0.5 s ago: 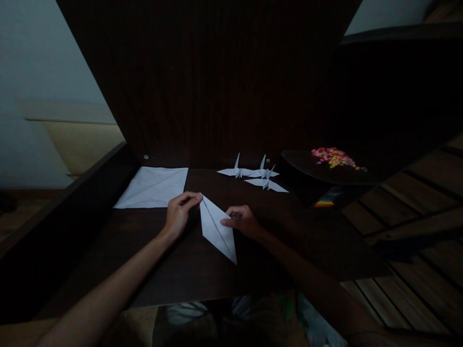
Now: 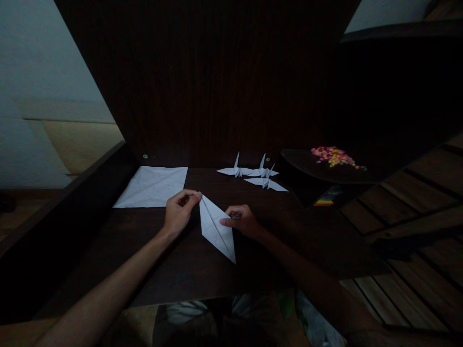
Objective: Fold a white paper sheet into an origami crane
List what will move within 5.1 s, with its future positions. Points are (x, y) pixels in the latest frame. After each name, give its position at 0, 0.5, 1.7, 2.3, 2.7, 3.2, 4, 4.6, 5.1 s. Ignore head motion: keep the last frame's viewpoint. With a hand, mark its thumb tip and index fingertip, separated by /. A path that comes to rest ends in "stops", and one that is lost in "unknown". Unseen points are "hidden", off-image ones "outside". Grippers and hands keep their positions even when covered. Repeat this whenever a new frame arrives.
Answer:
white diamond-shaped folded paper: (217, 227) (217, 228) (218, 229) (219, 227) (219, 226) (216, 214) (214, 198) (216, 195) (218, 195)
left hand: (201, 195)/(200, 198) (199, 194)/(200, 197) (195, 197)/(199, 200) (194, 190)/(200, 202) (203, 198)/(201, 206) (198, 191)/(198, 200) (199, 191)/(197, 194) (189, 186)/(194, 189) (192, 188)/(193, 196)
right hand: (220, 223)/(226, 222) (220, 223)/(226, 223) (220, 223)/(225, 223) (222, 221)/(226, 221) (222, 220)/(227, 221) (224, 213)/(223, 208) (229, 206)/(230, 197) (232, 200)/(236, 192) (234, 198)/(239, 191)

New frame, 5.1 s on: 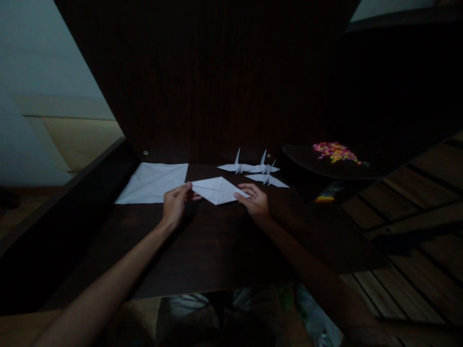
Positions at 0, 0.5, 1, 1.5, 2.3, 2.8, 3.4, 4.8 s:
white diamond-shaped folded paper: (218, 191) (221, 189) (222, 189) (222, 189) (221, 189) (216, 190) (214, 190) (220, 210)
left hand: (193, 184)/(194, 193) (193, 185)/(195, 190) (197, 188)/(198, 194) (193, 186)/(196, 191) (204, 191)/(201, 194) (207, 195)/(201, 196) (200, 189)/(197, 189) (214, 215)/(216, 207)

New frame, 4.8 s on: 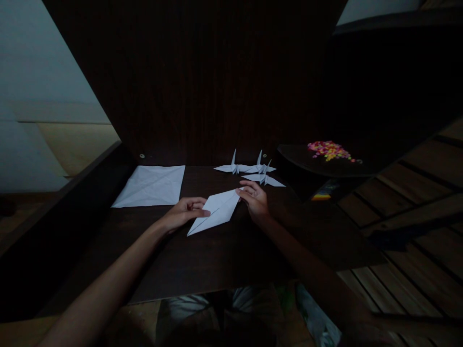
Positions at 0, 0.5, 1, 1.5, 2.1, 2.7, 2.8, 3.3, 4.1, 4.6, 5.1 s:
white diamond-shaped folded paper: (217, 210) (214, 213) (217, 218) (217, 223) (216, 211) (219, 201) (219, 201) (218, 208) (221, 215) stops
left hand: (210, 216)/(213, 208) (215, 208)/(214, 211) (221, 216)/(220, 219) (222, 226)/(220, 226) (221, 214)/(219, 213) (210, 197)/(206, 190) (211, 199)/(207, 192) (212, 205)/(205, 206) (210, 211)/(213, 210) (211, 213)/(216, 210) (216, 216)/(219, 210)
right hand: (237, 190)/(241, 184) (225, 198)/(224, 197) (222, 202)/(226, 207) (229, 196)/(235, 206) (227, 196)/(226, 198) (225, 200)/(226, 193) (225, 200)/(228, 189) (222, 205)/(224, 196) (218, 213)/(215, 212) stops

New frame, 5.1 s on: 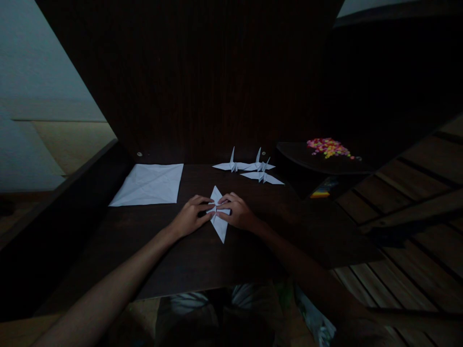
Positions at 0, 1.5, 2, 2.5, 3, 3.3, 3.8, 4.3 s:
left hand: (214, 214)/(218, 208) (215, 223)/(219, 206) (214, 224)/(217, 207) (215, 217)/(217, 211) (218, 219)/(216, 215) (218, 219)/(219, 208) (217, 218)/(220, 215) (212, 212)/(206, 202)
right hand: (216, 214)/(215, 211) (219, 218)/(217, 209) (220, 217)/(218, 204) (225, 207)/(224, 202) (224, 209)/(218, 204) (224, 212)/(217, 211) (222, 216)/(217, 217) (221, 210)/(220, 211)

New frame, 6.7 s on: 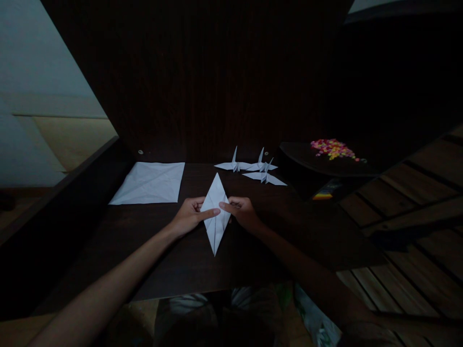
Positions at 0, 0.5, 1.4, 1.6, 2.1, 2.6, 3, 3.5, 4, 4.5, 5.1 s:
white diamond-shaped folded paper: (216, 212) (217, 221) (220, 228) (217, 218) (212, 206) (210, 207) (211, 205) (213, 208) (206, 201) (203, 197) (203, 194)
left hand: (220, 213)/(220, 206) (221, 220)/(222, 216) (225, 227)/(224, 225) (222, 217)/(222, 212) (209, 196)/(210, 202) (201, 191)/(199, 200) (210, 196)/(208, 200) (217, 206)/(216, 205) (211, 198)/(207, 200) (206, 194)/(202, 201) (209, 196)/(205, 194)
right hand: (220, 205)/(225, 212) (225, 202)/(231, 212) (223, 204)/(223, 208) (223, 207)/(225, 210) (217, 215)/(220, 219) (215, 217)/(217, 222) (216, 212)/(221, 219) (217, 208)/(220, 216) (217, 213)/(223, 220) (216, 214)/(220, 216) (218, 205)/(219, 207)

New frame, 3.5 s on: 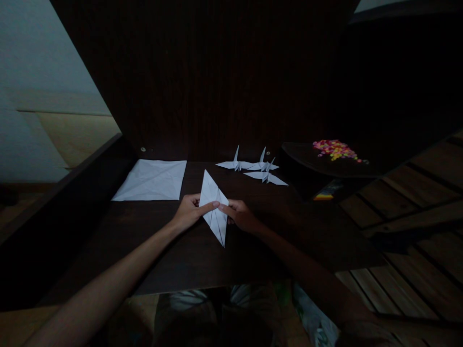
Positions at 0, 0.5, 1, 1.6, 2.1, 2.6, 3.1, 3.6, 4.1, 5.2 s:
white diamond-shaped folded paper: (214, 206) (207, 199) (204, 196) (204, 192) (204, 195) (204, 196) (204, 196) (205, 197) (206, 197) (218, 206)
left hand: (219, 205)/(217, 203) (212, 196)/(208, 198) (207, 192)/(203, 199) (210, 195)/(207, 193) (211, 196)/(210, 195) (213, 197)/(211, 196) (213, 197)/(210, 197) (213, 197)/(211, 196) (214, 198)/(211, 198) (220, 214)/(221, 208)
right hand: (218, 206)/(221, 214) (218, 211)/(224, 218) (217, 212)/(221, 214) (220, 203)/(220, 206) (222, 204)/(222, 206) (223, 204)/(224, 209) (227, 201)/(225, 209) (224, 205)/(225, 210) (224, 205)/(226, 211) (223, 201)/(227, 207)

